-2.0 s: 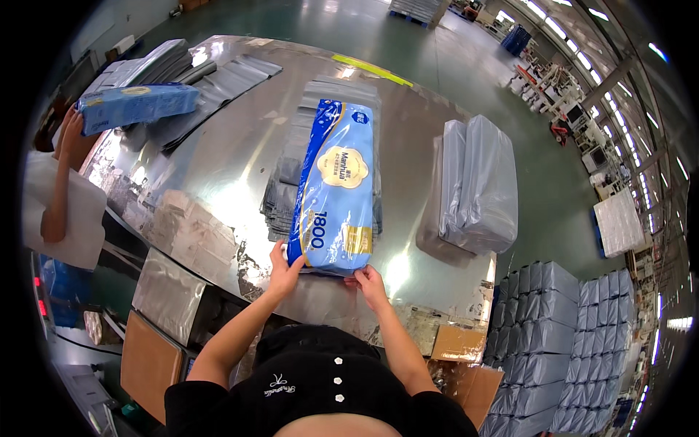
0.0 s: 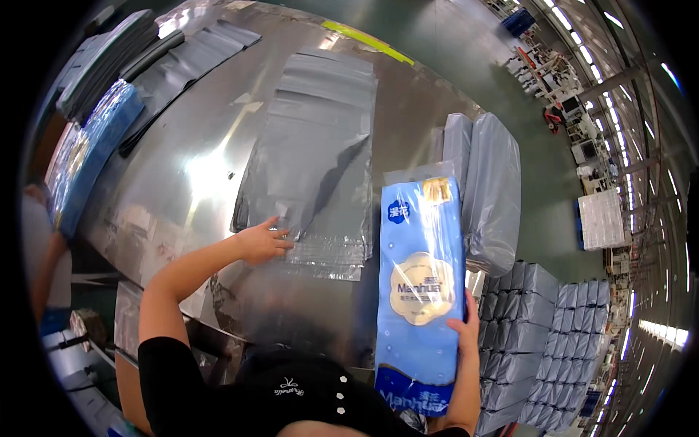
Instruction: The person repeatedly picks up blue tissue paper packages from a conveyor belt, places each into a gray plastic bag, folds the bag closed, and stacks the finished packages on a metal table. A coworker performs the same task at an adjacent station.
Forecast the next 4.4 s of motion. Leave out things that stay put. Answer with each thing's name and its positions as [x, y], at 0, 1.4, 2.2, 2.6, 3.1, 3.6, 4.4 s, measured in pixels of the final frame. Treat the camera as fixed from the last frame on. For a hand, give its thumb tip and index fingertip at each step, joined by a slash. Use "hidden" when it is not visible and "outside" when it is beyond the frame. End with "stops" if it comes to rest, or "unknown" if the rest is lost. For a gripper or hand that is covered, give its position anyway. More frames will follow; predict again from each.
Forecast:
blue tissue paper package: [421, 293] hidden hidden [346, 245] [313, 224] [331, 325] hidden
gray plastic bag: [311, 169] [312, 157] [328, 146] [337, 108] [341, 96] [334, 204] [360, 241]
left hand: [273, 253]/[283, 248] [275, 211]/[278, 201] [286, 186]/[281, 181] [294, 155]/[298, 150] [260, 152]/[260, 151] [255, 304]/[252, 297] [305, 316]/[293, 309]

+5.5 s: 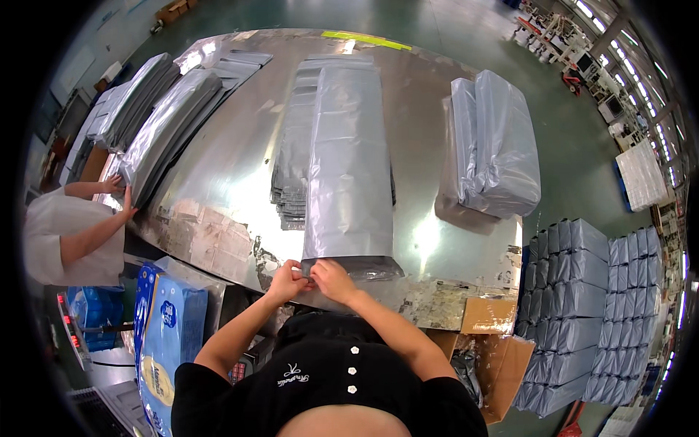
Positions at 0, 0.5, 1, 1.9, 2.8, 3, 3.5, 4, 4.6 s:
gray plastic bag: [349, 169] [349, 174] [354, 170] [347, 160] [351, 153] [350, 152] [355, 137] [522, 103] [520, 133]
left hand: [305, 281]/[301, 268] [300, 279]/[297, 264] [325, 256]/[338, 241] [333, 254]/[352, 241] [293, 233]/[288, 232] [292, 225]/[289, 224] [319, 189]/[325, 188] [494, 144]/[471, 123] [495, 137]/[479, 129]
right hand: [315, 277]/[317, 275] [332, 280]/[334, 277] [451, 297]/[451, 293] [365, 270]/[362, 260] [404, 253]/[410, 243] [405, 227]/[406, 229] [403, 194]/[393, 193] [562, 196]/[550, 178] [546, 179]/[534, 175]

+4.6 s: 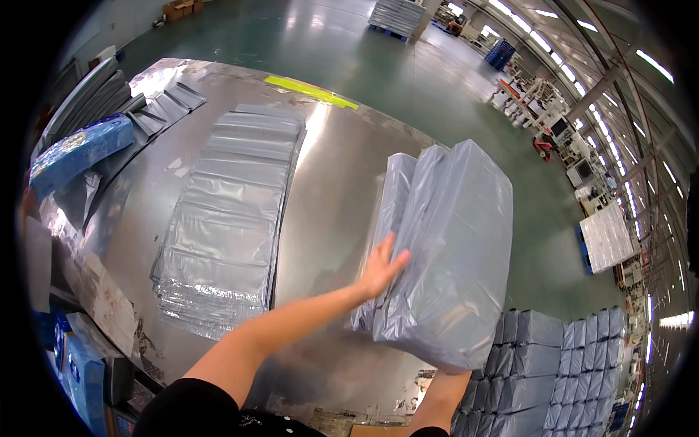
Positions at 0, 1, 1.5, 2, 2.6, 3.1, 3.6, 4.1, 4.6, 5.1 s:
gray plastic bag: [453, 257] [452, 238] stops
blue tissue paper package: [80, 382] [80, 382] [80, 382] [115, 345] [128, 251] [223, 289] [326, 355] [314, 393] [269, 360] [246, 298]
gray plastic bag: [227, 219] [227, 219] [227, 219] [227, 219] [227, 219] [227, 219] [227, 219] [235, 200] [226, 196] [246, 160]
left hand: [410, 264]/[397, 242] [252, 344]/[252, 343] unknown
right hand: [485, 302]/[471, 294] [354, 369]/[361, 367] [165, 390]/[166, 386] [179, 405]/[181, 400] [218, 412]/[221, 408] [241, 318]/[246, 310] [346, 388]/[338, 386] outside/[338, 436] [300, 394]/[293, 390] [266, 305]/[273, 299]

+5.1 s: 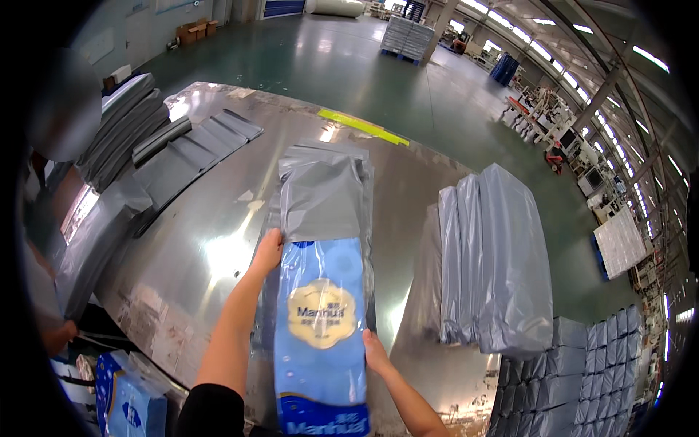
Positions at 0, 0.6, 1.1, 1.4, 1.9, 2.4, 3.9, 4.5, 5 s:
blue tissue paper package: [321, 328] [307, 343] hidden hidden hidden hidden hidden hidden hidden
gray plastic bag: [322, 197] [325, 216] [316, 315] [330, 301] [322, 312] [322, 324] [325, 299] [347, 302] [599, 301]
left hand: [283, 246]/[280, 240] [266, 289]/[270, 285] [271, 422]/[267, 420] [281, 405]/[280, 408] [279, 422]/[272, 422] [275, 413]/[281, 416] [262, 381]/[261, 379] [311, 349]/[294, 320] [543, 358]/[513, 305]
right hand: [365, 331]/[366, 326] [356, 296]/[354, 293] [353, 422]/[355, 421] [384, 405]/[387, 407] [321, 382]/[323, 370] [282, 416]/[282, 411] [382, 384]/[381, 383] [395, 354]/[385, 347] [589, 371]/[584, 346]

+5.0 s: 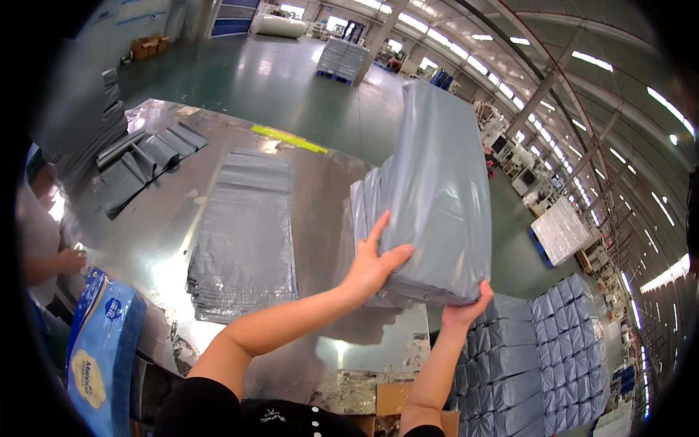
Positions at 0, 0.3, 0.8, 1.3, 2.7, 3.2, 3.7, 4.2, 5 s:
gray plastic bag: [439, 197] [432, 219] [428, 211] stops
blue tissue paper package: hidden hidden hidden hidden [88, 319] [212, 289] [303, 335] [304, 347] [274, 330]
gray plastic bag: [245, 235] [245, 235] [245, 235] [245, 235] [245, 235] [245, 235] [245, 235] [242, 223] [242, 208]
left hand: [405, 247]/[379, 221] [420, 251]/[395, 244] [255, 374]/[247, 379] [189, 378]/[189, 379] unknown
right hand: [483, 281]/[472, 263] [479, 261]/[472, 261] [346, 340]/[344, 346] [308, 328]/[313, 336] [271, 313]/[276, 320] [262, 293]/[252, 297] [333, 349]/[344, 322] [305, 388]/[322, 348] [302, 307]/[284, 308]

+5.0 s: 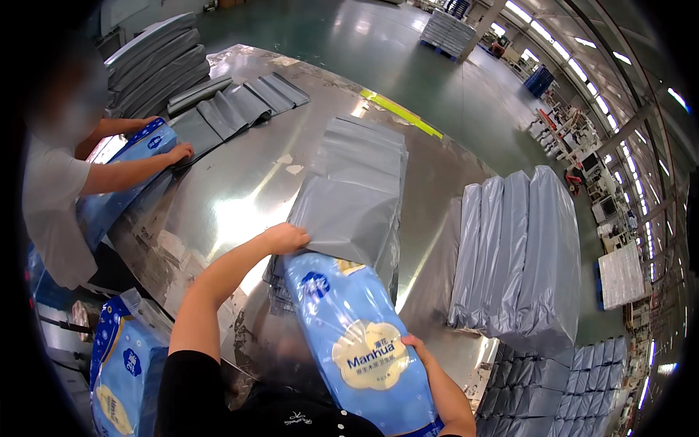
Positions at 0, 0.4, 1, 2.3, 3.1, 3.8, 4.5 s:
blue tissue paper package: [358, 344] [349, 293] [341, 325] hidden hidden hidden hidden
gray plastic bag: [352, 197] [351, 182] [352, 200] [350, 257] [341, 274] [346, 275] [347, 253]
left hand: [302, 244]/[300, 240] [317, 211]/[317, 206] [297, 273]/[295, 270] [290, 365]/[285, 368] [280, 367]/[285, 366] [288, 356]/[298, 348] [271, 341]/[275, 339]
right hand: [403, 336]/[378, 325] [386, 263]/[393, 256] [386, 283]/[385, 282] [331, 341]/[335, 329] [284, 365]/[286, 362] [448, 403]/[451, 393] [389, 344]/[386, 343]

